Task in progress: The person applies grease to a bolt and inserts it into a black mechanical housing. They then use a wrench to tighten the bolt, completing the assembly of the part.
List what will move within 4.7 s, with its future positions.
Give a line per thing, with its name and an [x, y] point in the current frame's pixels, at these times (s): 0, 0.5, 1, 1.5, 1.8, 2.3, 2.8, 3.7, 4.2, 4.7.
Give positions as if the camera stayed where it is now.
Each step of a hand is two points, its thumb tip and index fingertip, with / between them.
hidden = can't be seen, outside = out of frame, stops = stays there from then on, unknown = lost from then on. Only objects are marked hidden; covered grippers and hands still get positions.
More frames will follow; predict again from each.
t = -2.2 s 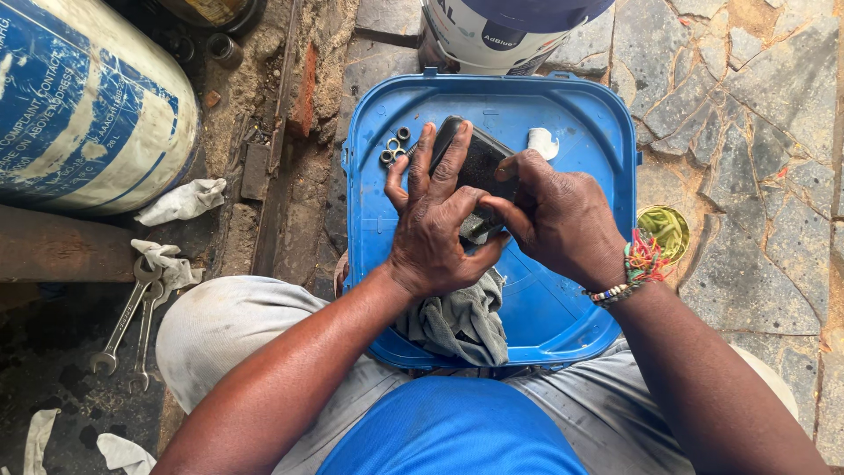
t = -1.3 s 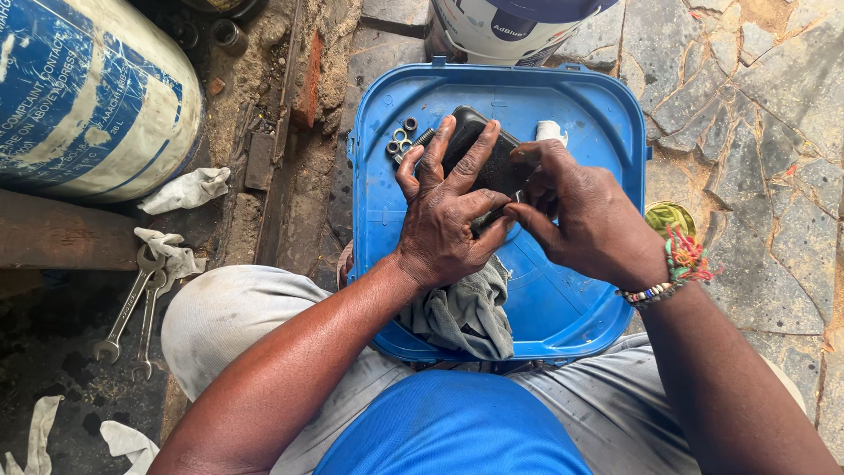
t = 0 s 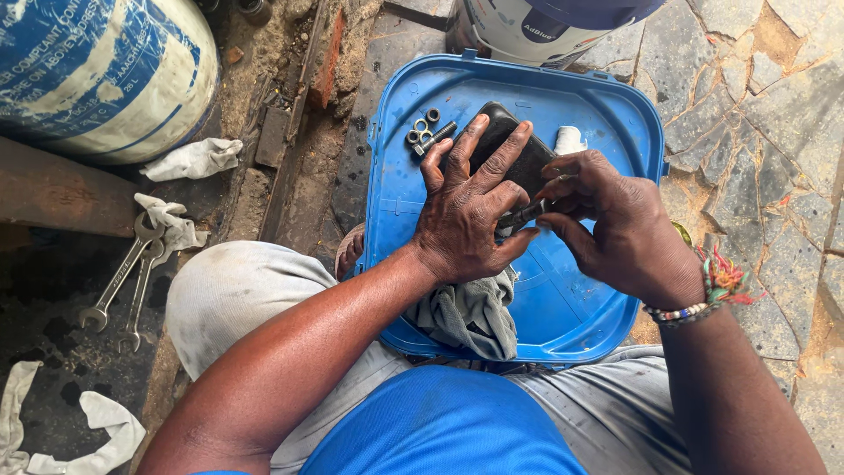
right hand: [543, 219]/[549, 172] [524, 201]/[540, 163] [528, 212]/[535, 169] [522, 204]/[539, 158] [535, 213]/[537, 171] [521, 198]/[537, 163] [528, 205]/[534, 169] [518, 185]/[536, 161] [538, 221]/[539, 174] [528, 206]/[543, 171]

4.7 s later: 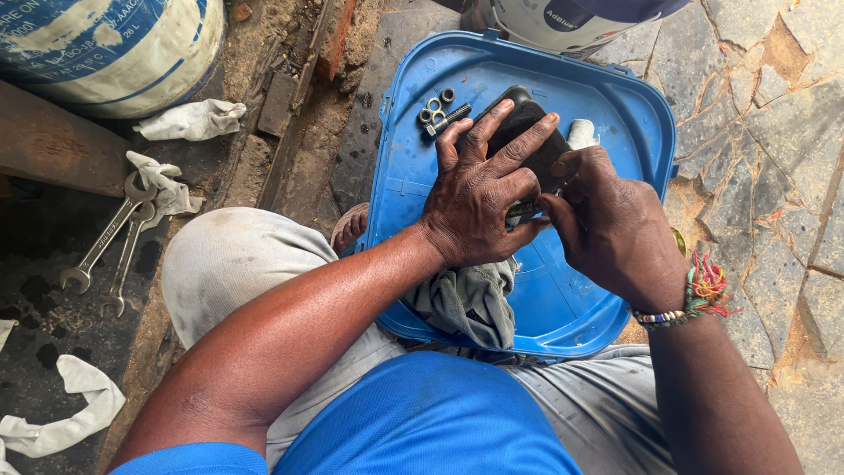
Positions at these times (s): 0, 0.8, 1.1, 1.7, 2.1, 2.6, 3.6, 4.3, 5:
black mechanical housing: [530, 144] [529, 143] [529, 146] [525, 169] [537, 174] [517, 170] stops
steel hex bolt: [527, 208] [530, 210] [541, 203] [540, 213] [535, 210] [532, 209] [547, 226] [550, 220] [548, 219]
left hand: [537, 220]/[521, 206] [537, 221]/[529, 207] [538, 220]/[528, 209] [539, 231]/[530, 217] [535, 225]/[530, 207] [531, 224]/[542, 197] [542, 248]/[562, 222] [543, 248]/[554, 230] [543, 237]/[550, 225]
right hand: [546, 201]/[566, 166] [544, 195]/[560, 164] [574, 154]/[606, 131] [535, 168]/[586, 113] [539, 171]/[579, 116] [556, 158]/[558, 126] [544, 161]/[559, 124] stops

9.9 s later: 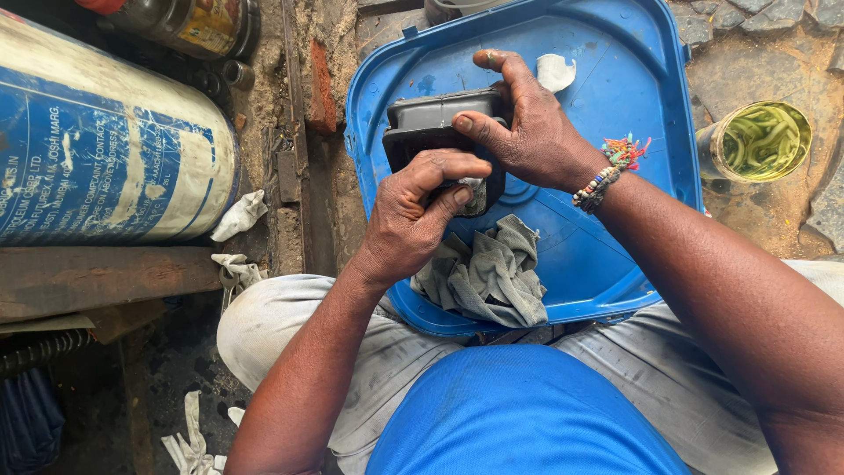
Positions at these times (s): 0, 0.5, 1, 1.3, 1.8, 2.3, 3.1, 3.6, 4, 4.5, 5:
black mechanical housing: [444, 141] [441, 139] [445, 144] [444, 142] [427, 148] [420, 149] [405, 147] [418, 148] [431, 130] stops
steel hex bolt: [470, 183] [459, 185] [454, 187] [453, 188] [435, 186] [427, 188] [411, 196] [388, 222] [386, 213] [363, 218] [368, 215]
small white rag: [555, 73] [555, 73] [555, 73] [555, 73] [555, 73] [544, 122] [471, 223] stops
left hand: [470, 194]/[484, 174] [477, 201]/[479, 178] [461, 197]/[473, 171] [466, 197]/[470, 174] [461, 194]/[466, 168] [447, 183]/[463, 160] [432, 183]/[411, 110] [416, 161]/[367, 74] [431, 160]/[384, 66] [431, 156]/[380, 64] [431, 153]/[380, 61]
right hand: [458, 125]/[480, 56] [457, 128]/[479, 55] [459, 127]/[481, 54] [463, 127]/[479, 54] [544, 49]/[545, 12] [538, 105]/[557, 119] [463, 193]/[441, 157] [436, 207]/[406, 198] [425, 205]/[409, 188] [408, 209]/[392, 188] [408, 204]/[414, 186]

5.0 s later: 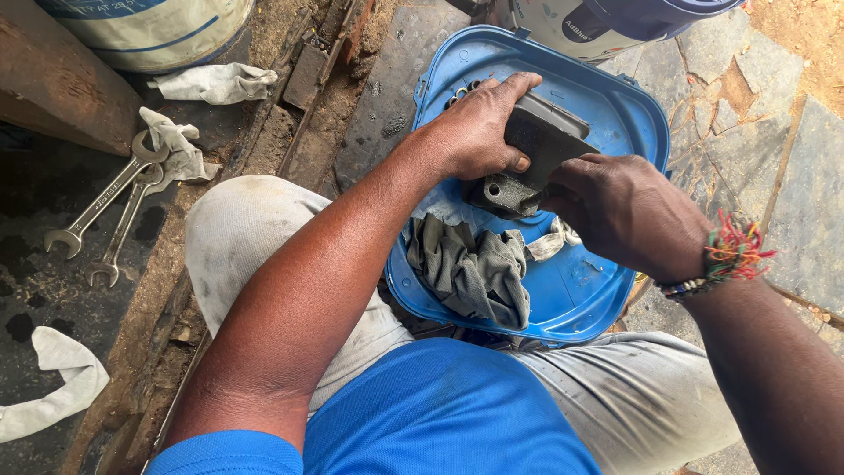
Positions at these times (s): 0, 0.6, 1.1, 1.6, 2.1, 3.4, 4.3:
steel hex bolt: [538, 199] [535, 201] [544, 198] [549, 192] [554, 179] stops
small white rag: [551, 240] [551, 240] [551, 240] [551, 240] [558, 242] [568, 284] hidden
left hand: [524, 171]/[534, 73] [525, 170]/[535, 71] [526, 169]/[535, 70] [529, 163]/[532, 67] [533, 164]/[530, 67] [558, 295]/[582, 266] [114, 227]/[97, 200]
right hand: [544, 207]/[554, 196] [534, 192]/[580, 205] [540, 205]/[576, 190] [556, 207]/[577, 169] [563, 222]/[562, 221] [581, 364]/[626, 290] [575, 277]/[571, 270]

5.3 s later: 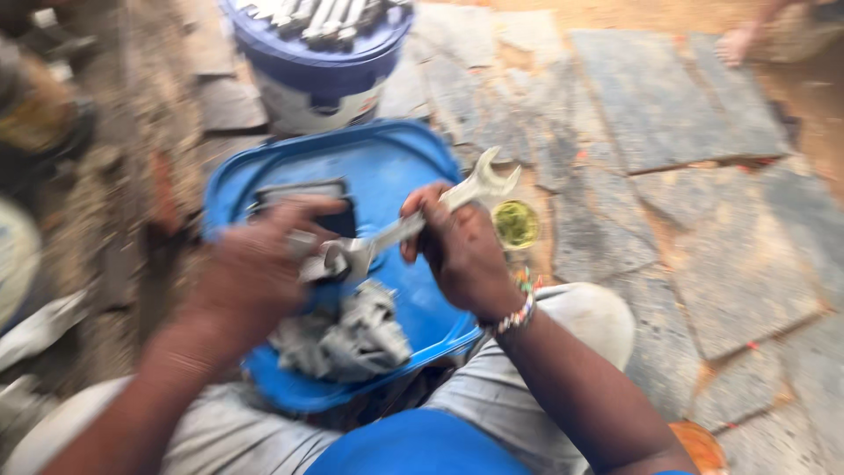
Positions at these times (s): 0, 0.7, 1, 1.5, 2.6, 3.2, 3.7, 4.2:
black mechanical housing: [306, 224] [329, 224] [330, 193] [332, 199] stops
large open-end wrench: [419, 220] [495, 155] [458, 220] [491, 165] [406, 263] [444, 209] [459, 205] [446, 194]
left hand: [325, 246]/[320, 209] [329, 213]/[301, 187] [327, 182]/[296, 163] [329, 193]/[298, 165] stops
right hand: [430, 201]/[409, 210] [508, 138]/[481, 149] [454, 205]/[465, 172] [488, 155]/[468, 165] [395, 243]/[383, 245] [449, 188]/[424, 201] [459, 179]/[444, 202] [453, 167]/[433, 198]

